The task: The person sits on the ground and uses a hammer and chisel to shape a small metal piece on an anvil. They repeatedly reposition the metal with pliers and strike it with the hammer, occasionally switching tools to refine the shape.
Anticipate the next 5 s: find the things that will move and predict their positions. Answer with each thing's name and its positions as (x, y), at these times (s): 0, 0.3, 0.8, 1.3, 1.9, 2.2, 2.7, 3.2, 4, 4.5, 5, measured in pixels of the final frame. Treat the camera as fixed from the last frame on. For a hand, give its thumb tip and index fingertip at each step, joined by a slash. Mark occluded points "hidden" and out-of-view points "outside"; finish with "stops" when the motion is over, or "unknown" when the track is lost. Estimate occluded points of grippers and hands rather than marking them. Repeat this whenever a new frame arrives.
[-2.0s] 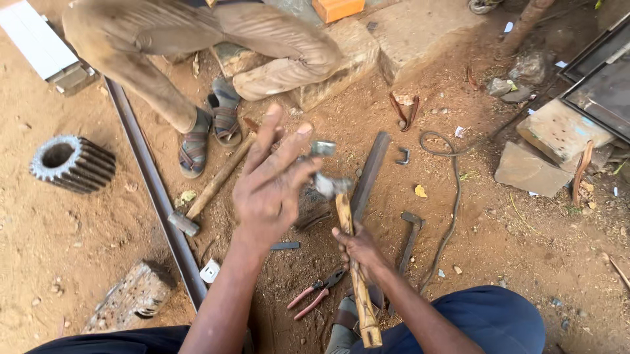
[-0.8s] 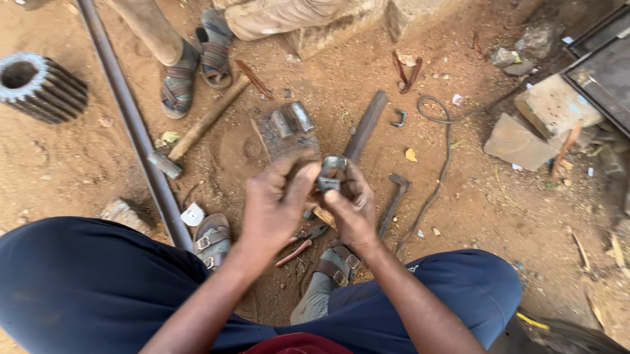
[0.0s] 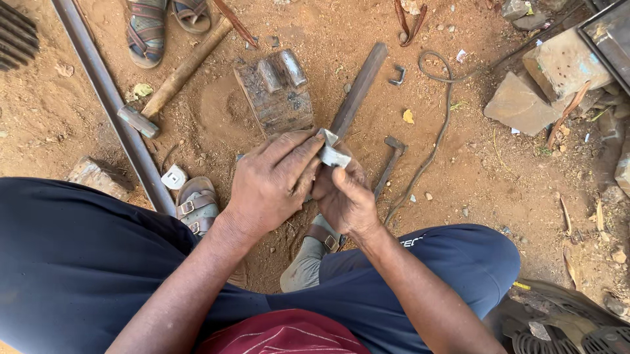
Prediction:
curved metal clamp: (333, 150) (328, 151) (320, 146) (304, 149) (297, 138) (331, 130) (366, 128) (384, 168) (391, 158) stops
short grey metal strip: (239, 157) (239, 157) (239, 157) (239, 157) (239, 157) (239, 157) (239, 157) (239, 157) (239, 157) (239, 157) (252, 165)
left hand: (318, 164)/(319, 138) (309, 177)/(322, 139) (284, 140)/(285, 120) (272, 141)/(271, 127) (291, 162)/(289, 138) (268, 123)/(282, 93) (246, 107)/(257, 107) (250, 146)/(256, 147) (200, 125)/(208, 130) (243, 166)/(248, 156) (245, 170)/(246, 170)
right hand: (341, 172)/(319, 139) (335, 188)/(315, 138) (326, 176)/(308, 153) (312, 175)/(296, 153) (318, 144)/(307, 131) (354, 118)/(325, 131) (358, 124)/(361, 114) (383, 159)/(404, 163) (328, 213)/(348, 189) (278, 224)/(290, 234) (356, 197)/(374, 206)

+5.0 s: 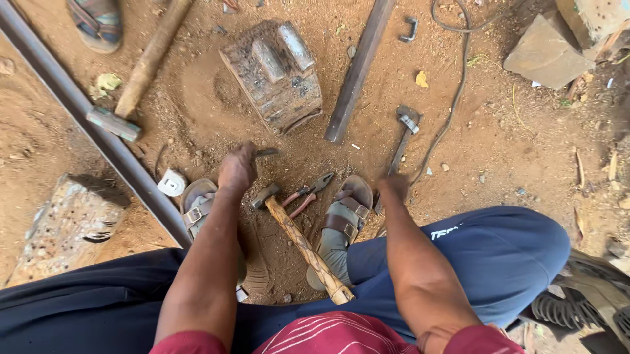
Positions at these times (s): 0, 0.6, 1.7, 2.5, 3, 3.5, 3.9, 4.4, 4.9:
pink-handled pliers: (307, 195) (307, 195) (307, 195) (307, 195) (307, 195) (309, 201) (312, 188) (294, 175) (239, 144)
metal-handled chisel hammer: (398, 157) (441, 139) (519, 166) (365, 102) (338, 99) (335, 100) (320, 96) (328, 111) (322, 105)
short grey metal strip: (264, 152) (370, 169) (274, 96) (269, 70) (263, 69) stops
left hand: (251, 153)/(252, 153) (333, 100)/(327, 91) (273, 82)/(252, 61) (250, 64)/(253, 56) (246, 59)/(251, 58) (308, 211)/(306, 204) (311, 189)/(292, 181) (314, 179)/(303, 174) (255, 145)/(254, 133)
right hand: (378, 167)/(397, 174) (437, 146)/(423, 149) (526, 155)/(509, 160) (377, 158)/(382, 128) (356, 151)/(361, 119) (354, 152)/(359, 129) (333, 141)/(345, 114) (339, 148)/(347, 126) (341, 151)/(347, 131)

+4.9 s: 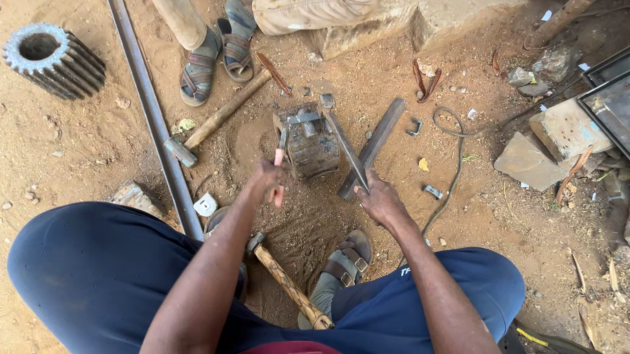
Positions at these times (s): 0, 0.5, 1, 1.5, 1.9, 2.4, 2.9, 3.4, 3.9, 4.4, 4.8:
pink-handled pliers: (280, 162) (271, 151) (269, 149) (270, 151) (274, 152) stops
left hand: (289, 172)/(290, 165) (281, 159)/(276, 164) (281, 155)/(276, 156) (278, 161)/(280, 161) (284, 169)/(278, 170) (286, 169)/(281, 172) (279, 172)/(276, 174) stops

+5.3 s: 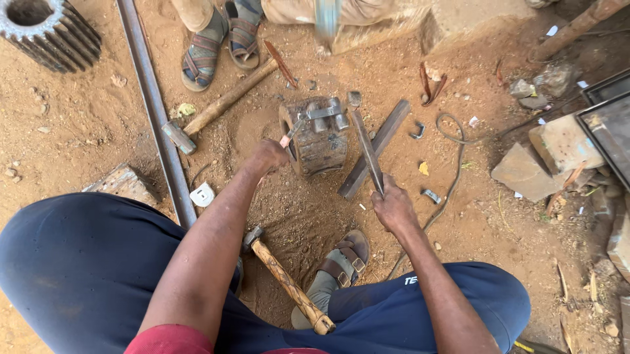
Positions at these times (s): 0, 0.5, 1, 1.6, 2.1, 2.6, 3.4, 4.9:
metal-handled chisel hammer: (369, 152) (361, 144) (359, 151) (385, 169) (358, 160) (348, 142) (355, 156) (350, 147)
short grey metal strip: (323, 112) (319, 110) (312, 112) (313, 111) (310, 112) (303, 103) (316, 119) (313, 114)
left hand: (286, 162)/(281, 158) (286, 157)/(281, 151) (288, 157)/(283, 157) (285, 155)/(279, 158) (289, 153)/(285, 161) (297, 173)/(272, 156) (283, 164)/(277, 164) (297, 176)/(299, 174)
right hand: (374, 195)/(379, 181) (368, 184)/(373, 173) (368, 194)/(374, 176) (394, 221)/(385, 235) (356, 211)/(348, 220) (329, 186)/(328, 188) (370, 195)/(377, 167) (365, 189)/(371, 175)

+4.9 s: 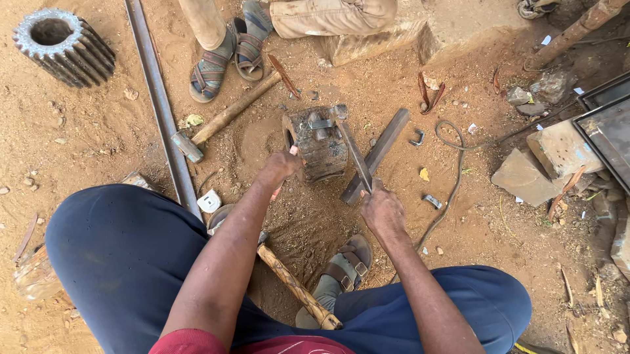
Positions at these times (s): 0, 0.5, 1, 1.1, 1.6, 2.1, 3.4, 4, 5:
pink-handled pliers: (292, 153) (291, 155) (292, 151) (293, 151) (293, 151) (296, 154) (291, 163) (281, 162) (277, 159)
left hand: (305, 182)/(307, 181) (295, 178)/(296, 177) (299, 161)/(300, 172) (301, 172)/(301, 174) (302, 156)/(299, 160) (302, 153)/(289, 156) (304, 167)/(304, 174) (297, 160)/(297, 163) (296, 158)/(295, 156)
right hand: (370, 194)/(377, 181) (365, 190)/(370, 183) (370, 189)/(383, 175) (372, 193)/(378, 179) (370, 190)/(374, 174) (369, 193)/(376, 174) (371, 190)/(373, 178) (373, 184)/(377, 165) (373, 187)/(376, 165)

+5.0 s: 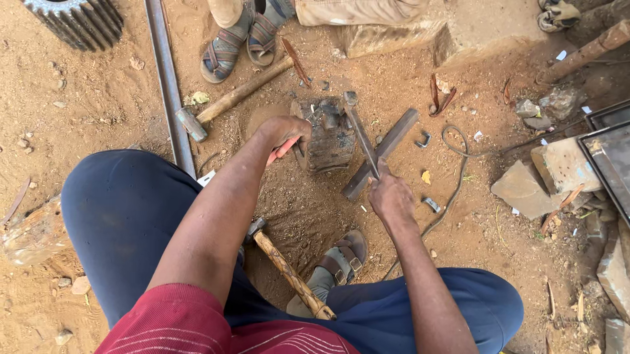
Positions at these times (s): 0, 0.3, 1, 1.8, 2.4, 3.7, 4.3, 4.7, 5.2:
pink-handled pliers: (287, 144) (289, 145) (293, 139) (295, 143) (294, 142) (291, 149) (311, 145) (347, 165) (302, 194)
metal-handled chisel hammer: (363, 141) (368, 140) (369, 142) (362, 142) (363, 139) (358, 144) (390, 207) (363, 247) (363, 247)
short grey metal strip: (331, 110) (333, 111) (334, 111) (331, 113) (335, 114) (329, 113) (357, 102) (409, 122) (424, 153)
left hand: (307, 145)/(306, 142) (307, 149)/(300, 146) (305, 145)/(301, 142) (309, 146)/(307, 148) (311, 146)/(296, 149) (314, 145)/(312, 146) (322, 155)/(331, 173) (341, 181)/(351, 195) (312, 213)/(308, 195)
right hand: (380, 182)/(384, 161) (377, 180)/(387, 161) (381, 186)/(388, 166) (375, 187)/(385, 166) (377, 179)/(383, 153) (369, 182)/(379, 160) (371, 203)/(368, 205) (400, 157)/(378, 149) (408, 162)/(407, 156)

